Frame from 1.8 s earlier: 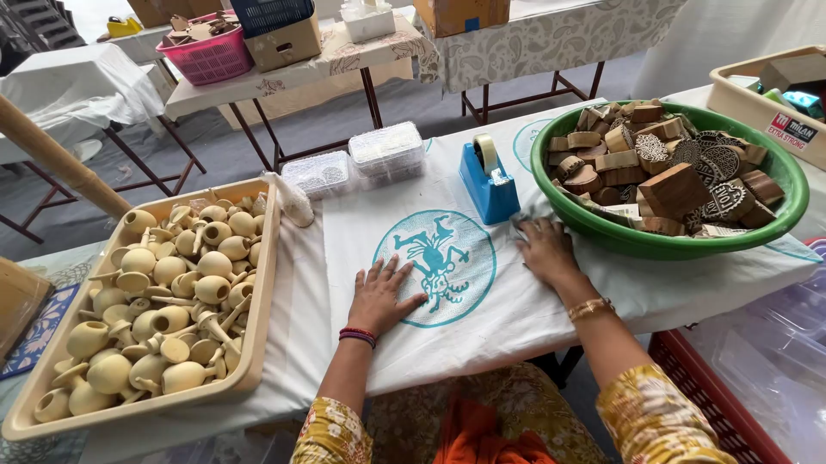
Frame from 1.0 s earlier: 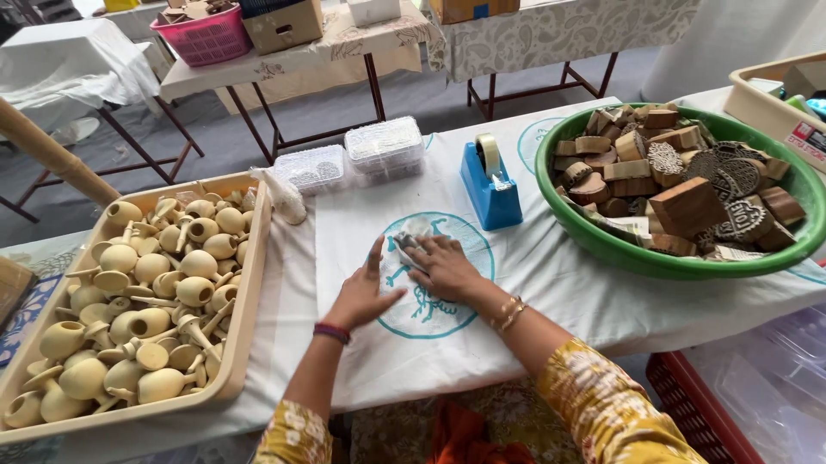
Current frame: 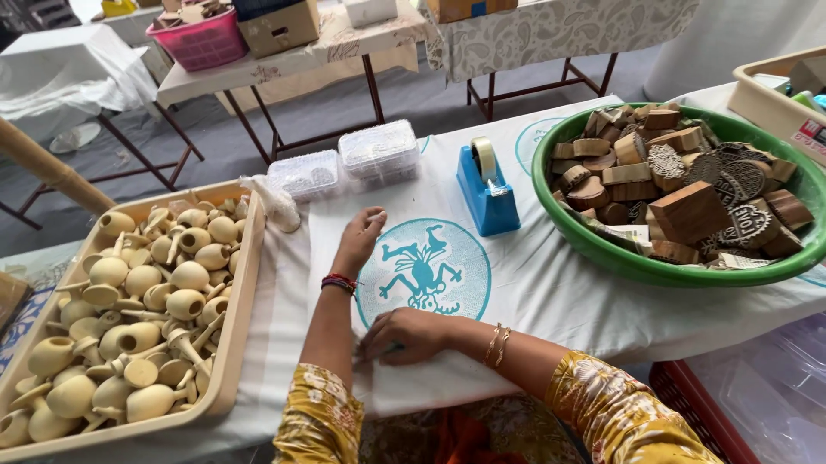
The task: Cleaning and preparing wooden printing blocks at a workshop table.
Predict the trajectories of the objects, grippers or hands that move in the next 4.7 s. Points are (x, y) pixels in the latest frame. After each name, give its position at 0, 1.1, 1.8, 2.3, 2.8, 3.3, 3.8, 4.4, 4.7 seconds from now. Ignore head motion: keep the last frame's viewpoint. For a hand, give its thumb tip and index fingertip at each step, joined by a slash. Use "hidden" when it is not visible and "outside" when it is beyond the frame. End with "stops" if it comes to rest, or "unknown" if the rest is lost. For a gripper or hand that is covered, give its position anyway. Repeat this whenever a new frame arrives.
small white wiping cloth: hidden (407, 249) (407, 248) (381, 254) (382, 254) (382, 253) (387, 251) (391, 244) (396, 238)
round carved wooden printing block: (666, 165) (663, 167) (568, 133) (408, 240) (411, 237) stops
leaf-shaped wooden printing block: hidden hidden hidden (440, 253) (453, 240) stops
heart-shaped wooden printing block: (589, 195) (589, 195) (589, 195) (589, 195) (589, 195) (586, 174) (583, 152) (430, 219) (431, 214)
left hand: (384, 215)/(382, 210) (393, 229)/(393, 219) (387, 228)/(386, 220) (355, 221)/(358, 224) (361, 221)/(364, 224) (357, 219)/(359, 220) (364, 217)/(365, 219) (422, 251)/(393, 206) (415, 253)/(404, 214)
right hand: (388, 361)/(363, 362) (641, 190)/(664, 152) (587, 145)/(587, 151) (419, 236)/(436, 228) (592, 158)/(585, 136) (583, 187)/(587, 151) (580, 134)/(593, 150) (445, 210)/(446, 200) (433, 218)/(434, 200)

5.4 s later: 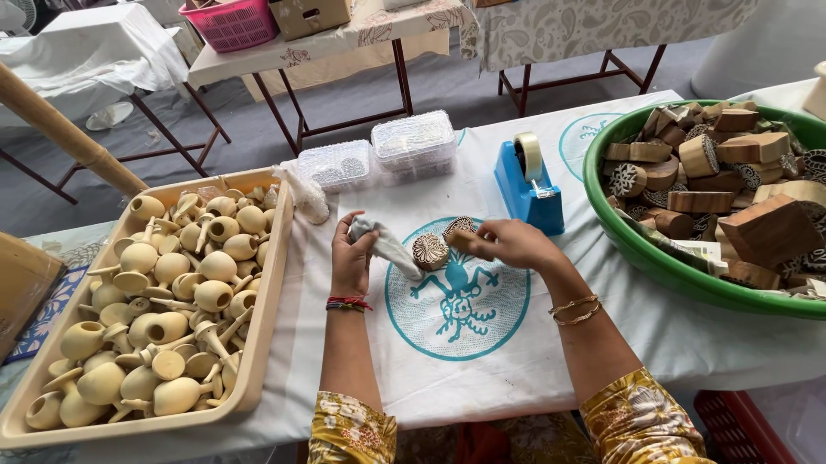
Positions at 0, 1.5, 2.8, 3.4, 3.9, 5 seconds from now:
small white wiping cloth: (386, 245) (451, 233) (443, 235) hidden hidden hidden
leaf-shaped wooden printing block: (470, 244) (453, 204) hidden hidden (425, 253) (426, 249)
left hand: (374, 231)/(363, 210) (459, 238)/(445, 212) (447, 240)/(445, 229) (433, 234)/(427, 230) (411, 228)/(414, 231) (408, 226)/(411, 232)
right hand: (471, 248)/(479, 244) (465, 215)/(452, 195) (444, 233)/(427, 236) (436, 240)/(426, 253) (420, 267)/(416, 250) (430, 254)/(425, 240)

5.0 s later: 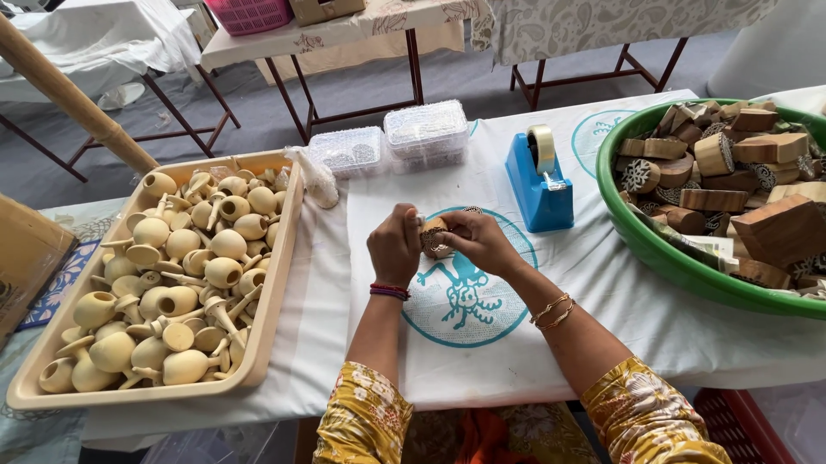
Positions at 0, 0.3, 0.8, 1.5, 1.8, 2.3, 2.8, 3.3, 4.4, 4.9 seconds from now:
small white wiping cloth: hidden hidden hidden (435, 236) (428, 225) (419, 223) (409, 223) (423, 228) (450, 238) (451, 234)
leaf-shaped wooden printing block: (434, 233) (432, 232) (438, 234) (436, 232) (436, 235) (452, 199) (431, 219) (431, 220) (448, 205) (449, 200)
left hand: (416, 210)/(418, 216) (413, 210)/(415, 219) (425, 214)/(427, 219) (426, 215)/(430, 220) (419, 210)/(424, 216) (412, 212)/(418, 213) (420, 210)/(425, 214) (410, 212)/(405, 183) (427, 215)/(434, 185) (431, 218)/(432, 186)
right hand: (437, 240)/(432, 225) (441, 236)/(437, 221) (440, 241)/(436, 231) (432, 249)/(429, 241) (434, 239)/(432, 227) (473, 199)/(469, 193) (437, 227)/(433, 208) (436, 239)/(430, 211) (454, 224)/(460, 189) (456, 217)/(458, 186)

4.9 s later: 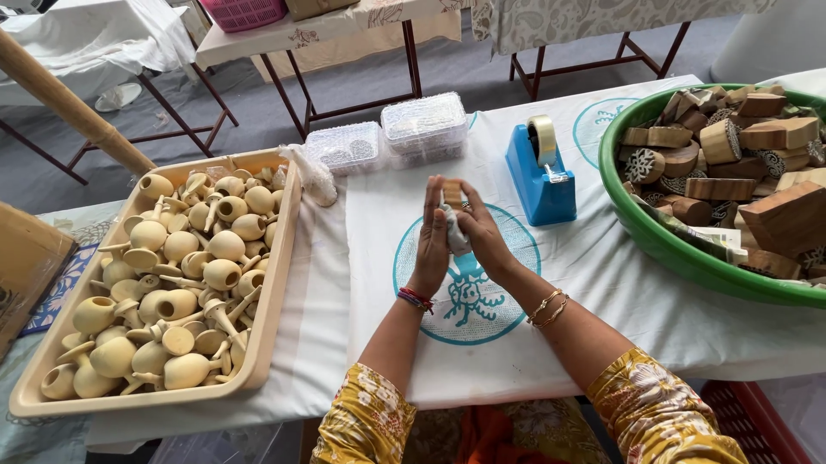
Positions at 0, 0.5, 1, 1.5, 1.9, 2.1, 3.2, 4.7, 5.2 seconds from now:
small white wiping cloth: (454, 229) (461, 232) (453, 218) (401, 223) (428, 212) (431, 214) (407, 211) (433, 222) (433, 222)
leaf-shaped wooden printing block: (452, 195) (459, 195) (455, 193) (419, 236) (440, 206) (450, 217) (431, 217) (434, 206) (434, 206)
left hand: (434, 213)/(434, 181) (440, 216)/(442, 185) (439, 213)/(439, 183) (384, 202)/(401, 200) (428, 209)/(425, 178) (437, 212)/(435, 187) (410, 203)/(424, 211) (446, 224)/(435, 197) (443, 222)/(434, 197)
right hand: (458, 212)/(460, 180) (466, 207)/(460, 179) (460, 210)/(457, 179) (427, 245)/(412, 217) (452, 215)/(438, 191) (459, 208)/(437, 192) (434, 235)/(430, 196) (441, 251)/(438, 194) (440, 250)/(435, 194)

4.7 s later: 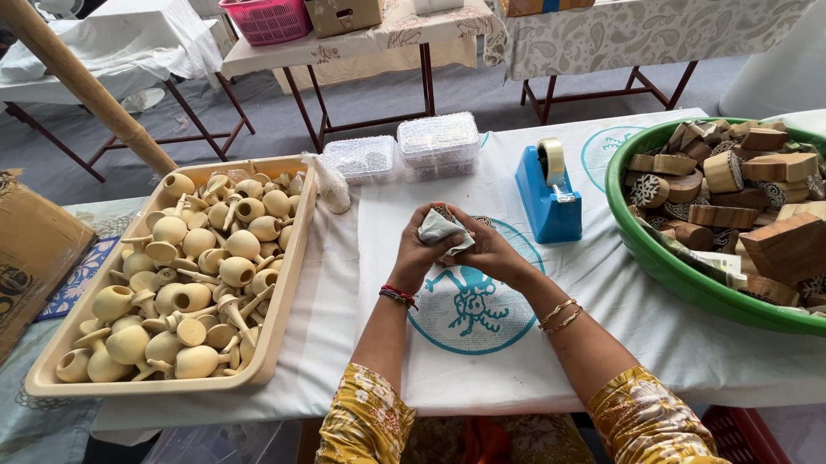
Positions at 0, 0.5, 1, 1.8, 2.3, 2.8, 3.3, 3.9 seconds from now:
small white wiping cloth: (443, 231) (442, 231) (439, 230) (443, 234) (409, 223) (427, 216) stops
leaf-shaped wooden printing block: (444, 215) (443, 215) (441, 215) (445, 215) (443, 231) (451, 237) (450, 232) (456, 218)
left hand: (455, 233)/(445, 207) (452, 231)/(444, 206) (449, 228)/(443, 207) (453, 232)/(443, 204) (406, 211)/(416, 209) (447, 223)/(429, 202) (450, 227)/(423, 193) (414, 211)/(417, 188)
right hand: (449, 259)/(447, 204) (448, 258)/(445, 204) (447, 261)/(444, 205) (452, 258)/(447, 205) (452, 253)/(440, 217) (442, 251)/(444, 229) (443, 247)/(447, 219) (455, 223)/(449, 204)

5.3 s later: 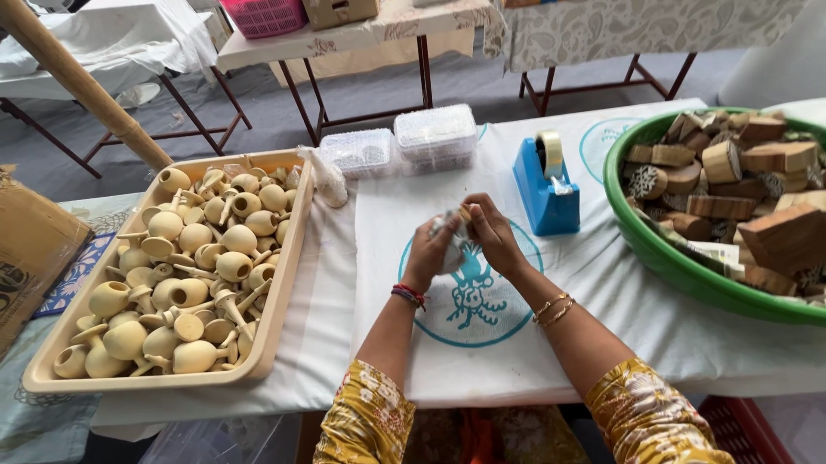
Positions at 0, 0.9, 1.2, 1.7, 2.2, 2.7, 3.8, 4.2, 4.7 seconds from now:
small white wiping cloth: (449, 240) (442, 247) (449, 234) (437, 236) (471, 229) (437, 226) (442, 234) (433, 221) (424, 232)
leaf-shaped wooden printing block: (465, 217) (455, 214) (478, 211) (454, 250) hidden hidden (465, 210) (453, 225) (441, 235)
left hand: (454, 222)/(460, 223) (436, 214)/(455, 224) (471, 228)/(458, 211) (440, 212)/(442, 214) (467, 222)/(467, 203) (436, 212)/(444, 206) (438, 212)/(453, 213) (422, 212)/(422, 187) (418, 206)/(422, 206)
right hand: (474, 206)/(462, 209) (469, 211)/(458, 186) (493, 199)/(475, 188) (448, 226)/(435, 241) (476, 208)/(460, 208) (459, 217)/(444, 211) (455, 219)/(467, 191) (450, 228)/(440, 213) (444, 237)/(428, 227)

